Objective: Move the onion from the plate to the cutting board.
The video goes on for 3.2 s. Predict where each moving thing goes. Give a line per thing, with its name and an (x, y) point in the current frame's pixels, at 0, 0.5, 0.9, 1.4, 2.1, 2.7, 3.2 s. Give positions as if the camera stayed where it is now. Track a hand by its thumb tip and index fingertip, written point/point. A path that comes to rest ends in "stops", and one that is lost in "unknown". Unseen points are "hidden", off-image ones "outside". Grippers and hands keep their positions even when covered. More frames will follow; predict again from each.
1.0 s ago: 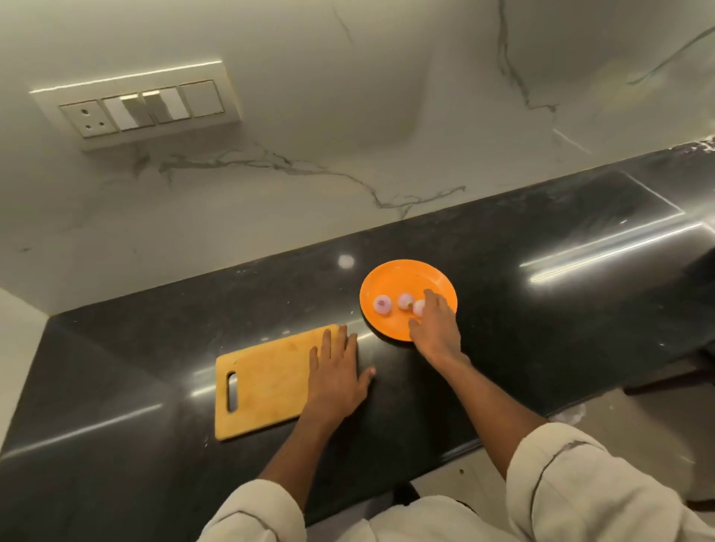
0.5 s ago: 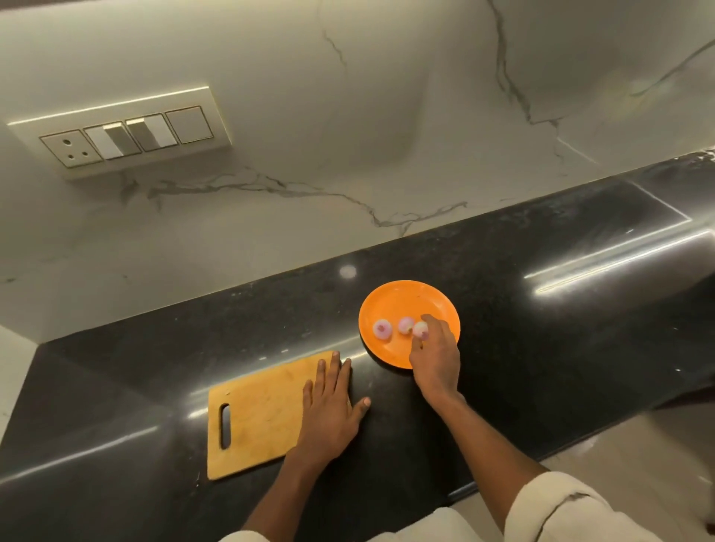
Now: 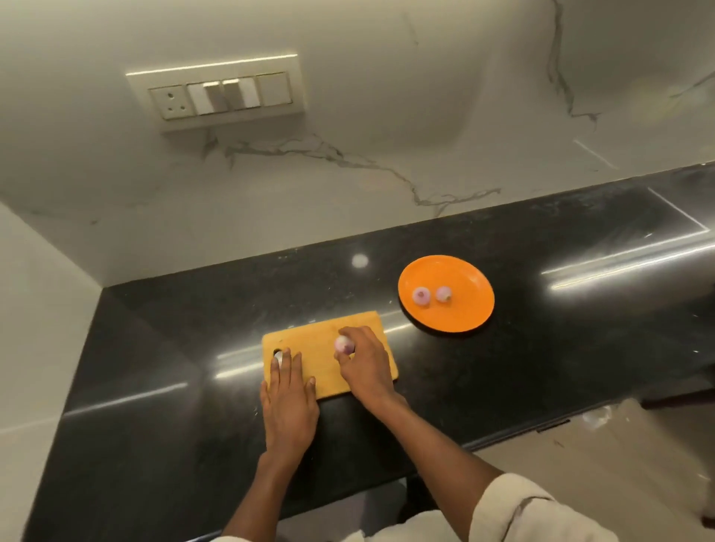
small peeled onion: (344, 345) (309, 366) stops
small peeled onion: (444, 294) (444, 294) (444, 294) (440, 294) (344, 329) (335, 335) (338, 335)
left hand: (310, 378)/(295, 353) (279, 397)/(264, 371) (317, 350)/(306, 329) (398, 333)/(377, 316) (288, 359)/(278, 341) (284, 371)/(268, 347) (385, 336)/(382, 307)
right hand: (338, 353)/(340, 332) (300, 377)/(306, 345) (361, 339)/(361, 318) (440, 309)/(438, 284) (337, 343)/(338, 325) (332, 352)/(330, 325) (414, 302)/(412, 282)

